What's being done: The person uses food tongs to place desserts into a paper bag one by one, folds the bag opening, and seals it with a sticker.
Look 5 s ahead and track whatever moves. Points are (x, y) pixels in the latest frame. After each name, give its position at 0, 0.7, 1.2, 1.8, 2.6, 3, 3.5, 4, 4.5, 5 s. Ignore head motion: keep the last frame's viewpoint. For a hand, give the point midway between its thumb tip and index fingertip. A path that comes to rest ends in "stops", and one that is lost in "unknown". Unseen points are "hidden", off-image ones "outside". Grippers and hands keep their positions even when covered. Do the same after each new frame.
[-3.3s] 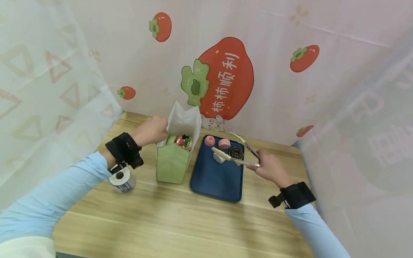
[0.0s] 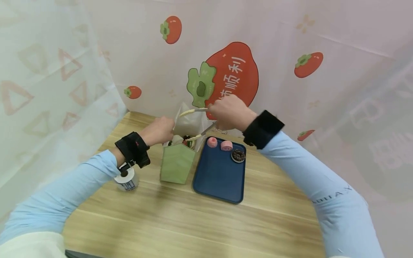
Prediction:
metal tongs with cream tips: hidden (241, 129) (258, 151) (251, 161) (249, 158) (246, 136) (216, 124) (188, 133) (183, 141) (185, 134)
chocolate sprinkle donut: (238, 156) (238, 156) (238, 156) (238, 156) (237, 151) (231, 123) (197, 124) (181, 139) hidden hidden

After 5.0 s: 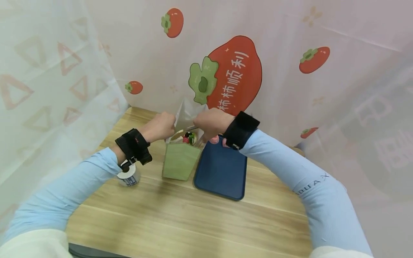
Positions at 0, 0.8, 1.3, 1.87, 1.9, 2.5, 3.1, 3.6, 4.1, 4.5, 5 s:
metal tongs with cream tips: (187, 131) (232, 122) (245, 135) (238, 151) (237, 151) (235, 153) (247, 138) (224, 119) (199, 122) (192, 121) (186, 127)
pink swirl cake roll: (225, 143) (225, 143) (225, 143) (225, 143) (225, 143) (225, 145) (233, 126) (204, 109) (182, 126) (181, 127) (180, 132)
right hand: (202, 138) (246, 132) (257, 148) (245, 161) (244, 161) (240, 165) (253, 151) (239, 132) (209, 126) (201, 119) (191, 125)

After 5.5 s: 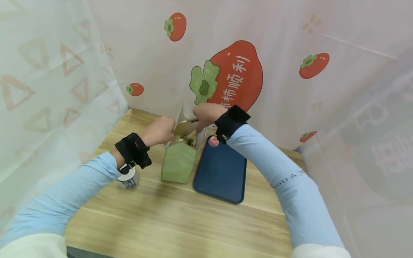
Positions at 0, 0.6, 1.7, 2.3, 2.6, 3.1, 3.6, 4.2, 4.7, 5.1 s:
metal tongs with cream tips: (188, 128) (219, 118) (235, 129) (227, 148) (229, 148) (248, 126) (211, 127) (192, 128) (202, 128) (240, 119)
small round pink cake: (214, 141) (214, 141) (214, 141) (214, 141) (217, 141) (225, 111) (190, 128) (182, 130) stops
left hand: (167, 133) (166, 132) (165, 132) (168, 130) (168, 130) (173, 130) (174, 133) (176, 134) (171, 132) (167, 131)
right hand: (196, 127) (230, 125) (239, 147) (231, 160) (234, 159) (256, 140) (219, 129) (197, 130) (209, 130) (252, 135)

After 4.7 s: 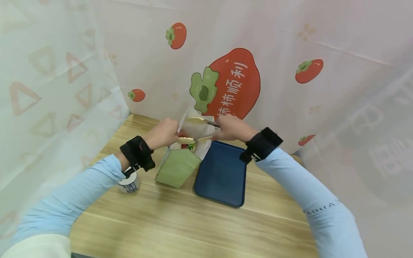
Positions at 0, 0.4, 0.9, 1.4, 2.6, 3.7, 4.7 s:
metal tongs with cream tips: (203, 130) (235, 122) (267, 137) (241, 167) stops
green and blue paper bag: (183, 154) (183, 152) (182, 151) (180, 151) (175, 153) (174, 160) (212, 207)
left hand: (173, 135) (168, 135) (168, 132) (167, 132) (165, 147) (148, 156) (186, 184)
right hand: (209, 133) (250, 138) (272, 155) (239, 179) (187, 155) (186, 137) (237, 193)

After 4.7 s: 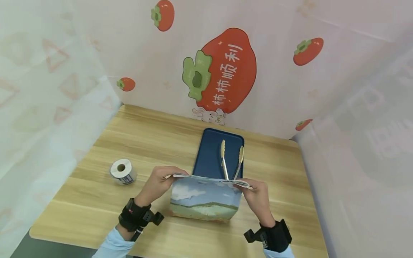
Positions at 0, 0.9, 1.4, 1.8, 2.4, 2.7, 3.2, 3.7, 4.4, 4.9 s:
green and blue paper bag: (205, 199) (216, 195) (217, 195) (214, 195) (222, 196) (219, 196) (222, 196) (223, 196) (229, 197) (229, 197)
left hand: (179, 176) (193, 195) (205, 189) (208, 187) (214, 188) (213, 186) (170, 172) (143, 181) (115, 171) (118, 169)
right hand: (231, 184) (236, 197) (227, 191) (218, 188) (238, 193) (236, 192) (243, 194) (243, 193) (135, 175) (128, 169)

